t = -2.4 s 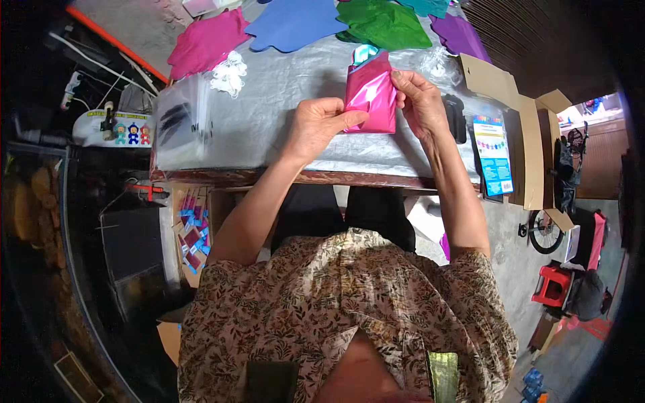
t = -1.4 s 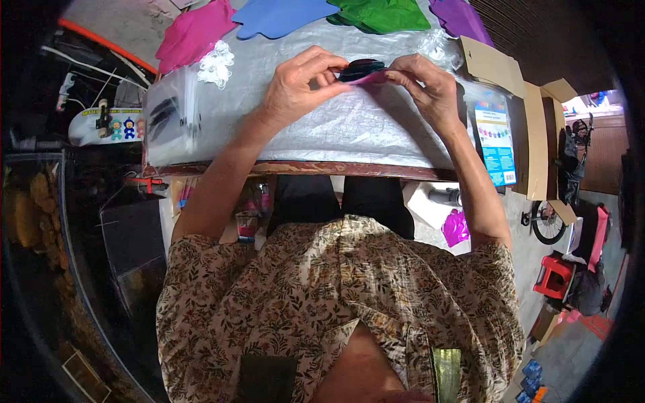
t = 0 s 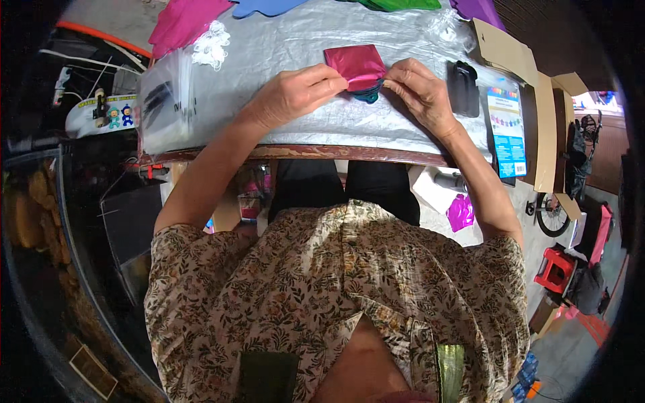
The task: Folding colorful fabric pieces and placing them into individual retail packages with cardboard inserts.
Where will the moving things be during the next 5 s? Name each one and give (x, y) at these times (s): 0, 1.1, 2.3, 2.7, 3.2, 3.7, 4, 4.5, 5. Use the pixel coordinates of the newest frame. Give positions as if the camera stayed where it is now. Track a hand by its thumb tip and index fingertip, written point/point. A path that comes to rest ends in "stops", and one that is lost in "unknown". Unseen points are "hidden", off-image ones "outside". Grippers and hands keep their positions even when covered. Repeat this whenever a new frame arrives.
folded shiny pink foil bundle: (356, 69) (346, 69) (348, 72) (350, 72) (353, 74) (356, 75) (359, 74) (349, 100) (319, 90)
left hand: (332, 97)/(342, 85) (334, 98)/(327, 89) (334, 90)/(325, 90) (334, 91)/(326, 91) (334, 94)/(325, 90) (330, 104)/(332, 98) (325, 99)/(327, 95) (304, 74)/(318, 74) (270, 59)/(306, 56)
right hand: (387, 88)/(387, 79) (376, 87)/(379, 85) (373, 86)/(381, 92) (376, 86)/(385, 88) (381, 109)/(363, 89) (383, 104)/(363, 90) (378, 112)/(366, 96) (365, 99)/(365, 90) (336, 58)/(325, 76)

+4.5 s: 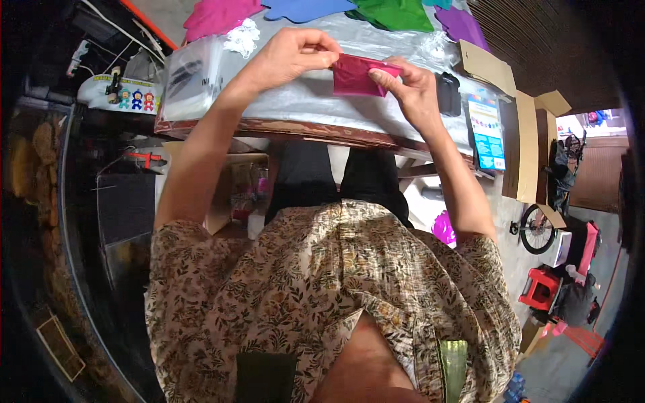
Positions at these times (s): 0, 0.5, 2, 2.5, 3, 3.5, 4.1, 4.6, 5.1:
folded shiny pink foil bundle: (361, 77) (339, 68) (422, 75) (516, 108) (520, 144) (512, 147) (494, 129) (354, 76) (361, 76)
cardboard backing card with blue flap: (488, 66) (488, 66) (488, 66) (488, 66) (491, 65) (497, 63) (417, 56) (347, 77) (347, 77)
left hand: (332, 52)/(339, 57) (307, 41)/(330, 46) (423, 84)/(420, 82) (486, 66)/(479, 40) (480, 69)/(471, 33) (488, 47)/(482, 28) (385, 16)/(383, 21) (324, 50)/(320, 42) (359, 91)/(359, 60)
right hand: (373, 76)/(372, 72) (354, 46)/(344, 59) (440, 81)/(438, 83) (523, 121)/(522, 117) (527, 157)/(526, 153) (519, 160)/(518, 157) (501, 142)/(498, 138) (370, 76)/(370, 84) (370, 70)/(372, 80)

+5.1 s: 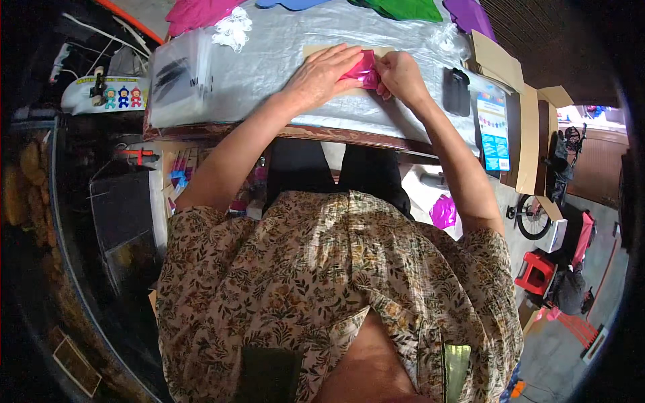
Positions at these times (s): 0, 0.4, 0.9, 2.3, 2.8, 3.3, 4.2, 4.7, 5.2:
folded shiny pink foil bundle: (363, 70) (363, 70) (363, 68) (355, 71) (359, 68) (358, 68) (357, 65) (378, 56) (385, 59)
cardboard backing card with blue flap: (348, 70) (348, 70) (348, 70) (347, 70) (354, 68) (350, 67) (347, 67) (364, 66) (365, 59)
small white ribbon coil: hidden hidden hidden hidden hidden hidden (294, 38) (352, 52) hidden
left hand: (360, 87)/(361, 52) (363, 89)/(360, 53) (365, 84)/(364, 52) (354, 82)/(349, 45) (364, 83)/(352, 43) (278, 41)/(250, 21) (285, 50)/(290, 39) (348, 53)/(342, 43) (346, 56)/(338, 32)
right hand: (373, 62)/(375, 73) (375, 71)/(375, 46) (403, 76)/(396, 54) (382, 76)/(377, 52) (380, 64)/(384, 69) (379, 65)/(386, 77) (378, 63)/(382, 73) (391, 62)/(386, 61) (403, 67)/(396, 60)

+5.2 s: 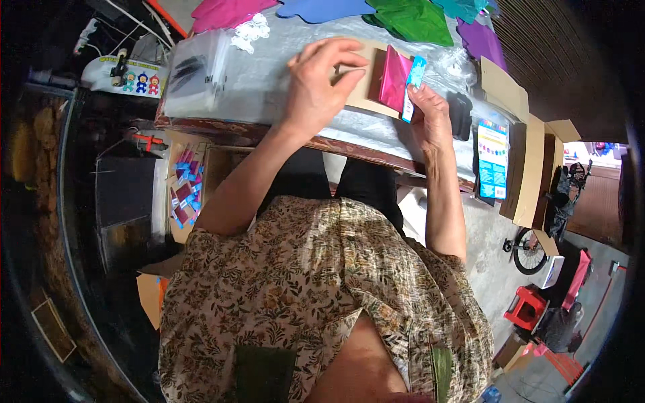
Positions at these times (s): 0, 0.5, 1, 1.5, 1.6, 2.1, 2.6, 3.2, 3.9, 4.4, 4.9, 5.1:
folded shiny pink foil bundle: (395, 80) (381, 89) (376, 108) (416, 110) (415, 110) (425, 112) (440, 128) (425, 113) (447, 124) (431, 123) (415, 121) (422, 119)
cardboard backing card with blue flap: (377, 78) (367, 85) (363, 102) (402, 103) (401, 103) (409, 104) (422, 117) (405, 99) (435, 116) (421, 119) (404, 120) (412, 119)
clear plastic packaging bag: (197, 75) (197, 75) (197, 75) (200, 72) (201, 72) (200, 73) (200, 71) (191, 59) (347, 88) (337, 93) (331, 99) (335, 100)
left hand: (359, 74)/(355, 51) (359, 78)/(357, 65) (358, 113)/(353, 100) (191, 85)/(186, 78) (191, 89)/(186, 81) (180, 71)/(176, 70) (187, 54)/(188, 52) (173, 57)/(184, 49) (371, 84)/(363, 77) (356, 102)/(361, 79) (362, 100)/(355, 88) (364, 101)/(358, 90)
right hand: (411, 89)/(405, 82) (406, 97)/(400, 93) (399, 114)/(395, 110) (436, 119)/(431, 110) (434, 121)/(430, 113) (438, 123)/(435, 115) (456, 138)/(452, 130) (441, 126)/(437, 112) (462, 135)/(458, 132) (450, 135)/(448, 134) (434, 125)/(432, 128) (441, 123)/(440, 126)

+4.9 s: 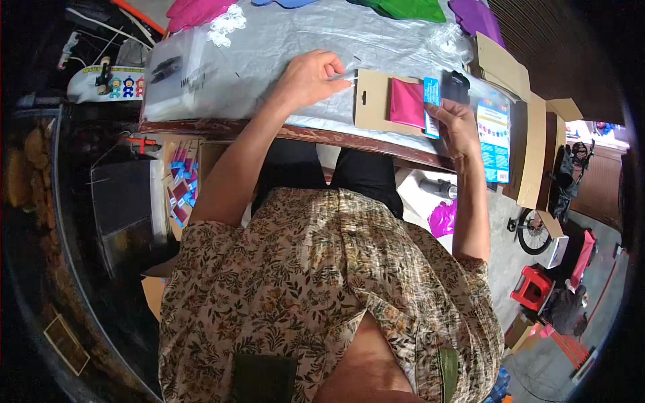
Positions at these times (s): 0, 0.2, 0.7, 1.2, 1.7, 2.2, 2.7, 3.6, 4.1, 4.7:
folded shiny pink foil bundle: (407, 103) (415, 100) (407, 99) (404, 93) (402, 81) (407, 87) (390, 83) (361, 72) (352, 66) (365, 58)
cardboard backing card with blue flap: (395, 103) (404, 101) (398, 103) (395, 98) (394, 81) (397, 89) (381, 83) (353, 72) (343, 65) (355, 57)
clear plastic packaging bag: (314, 86) (318, 86) (312, 86) (312, 81) (323, 73) (332, 76) (333, 74) (329, 68) (332, 63) (349, 54)
left hand: (346, 84)/(338, 72) (349, 85)/(341, 74) (345, 83)/(339, 78) (332, 76)/(328, 76) (352, 78)/(344, 78) (355, 80)/(347, 81) (357, 80)/(349, 83) (344, 81)/(334, 82) (357, 91)/(332, 50) (364, 93)/(350, 50)
right hand: (428, 106)/(426, 110) (436, 104)/(435, 107) (429, 100)/(425, 98) (423, 93)/(420, 93) (422, 84)/(421, 87) (427, 85)/(426, 87) (409, 87)/(410, 93) (378, 74)/(382, 86) (370, 68)/(373, 81) (382, 67)/(382, 75)

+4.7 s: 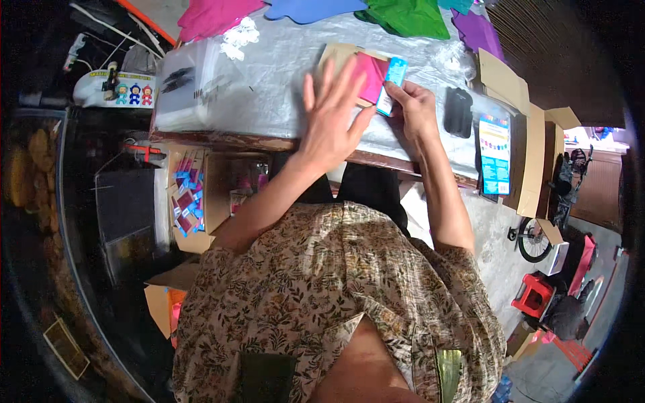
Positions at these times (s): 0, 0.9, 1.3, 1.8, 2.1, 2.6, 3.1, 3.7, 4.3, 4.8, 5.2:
folded shiny pink foil bundle: (371, 78) (390, 79) (373, 58) (369, 58) (367, 64) (373, 64) (373, 65) (353, 78) (360, 77) (377, 75) (364, 64)
cardboard backing card with blue flap: (362, 77) (371, 63) (361, 43) (358, 40) (357, 44) (361, 45) (362, 48) (345, 61) (352, 63) (370, 63) (356, 52)
clear plastic packaging bag: (358, 76) (367, 60) (360, 41) (359, 38) (357, 43) (362, 44) (362, 47) (345, 60) (352, 62) (370, 62) (356, 51)
left hand: (371, 112)/(359, 71) (378, 106)/(367, 64) (358, 82)/(376, 74) (360, 93)/(368, 77) (356, 93)/(364, 83) (359, 94)/(372, 98) (358, 96)/(365, 113) (375, 94)/(366, 82) (351, 105)/(357, 99) (359, 105)/(370, 105) (342, 95)/(355, 95)
right hand: (387, 86)/(387, 94) (404, 100)/(393, 92) (388, 88)/(388, 78) (428, 74)/(411, 65) (420, 85)/(408, 77) (426, 88)/(407, 85) (423, 91)/(416, 94) (391, 96)/(391, 91) (407, 95)/(399, 93) (424, 94)/(419, 93) (415, 91)/(410, 90)

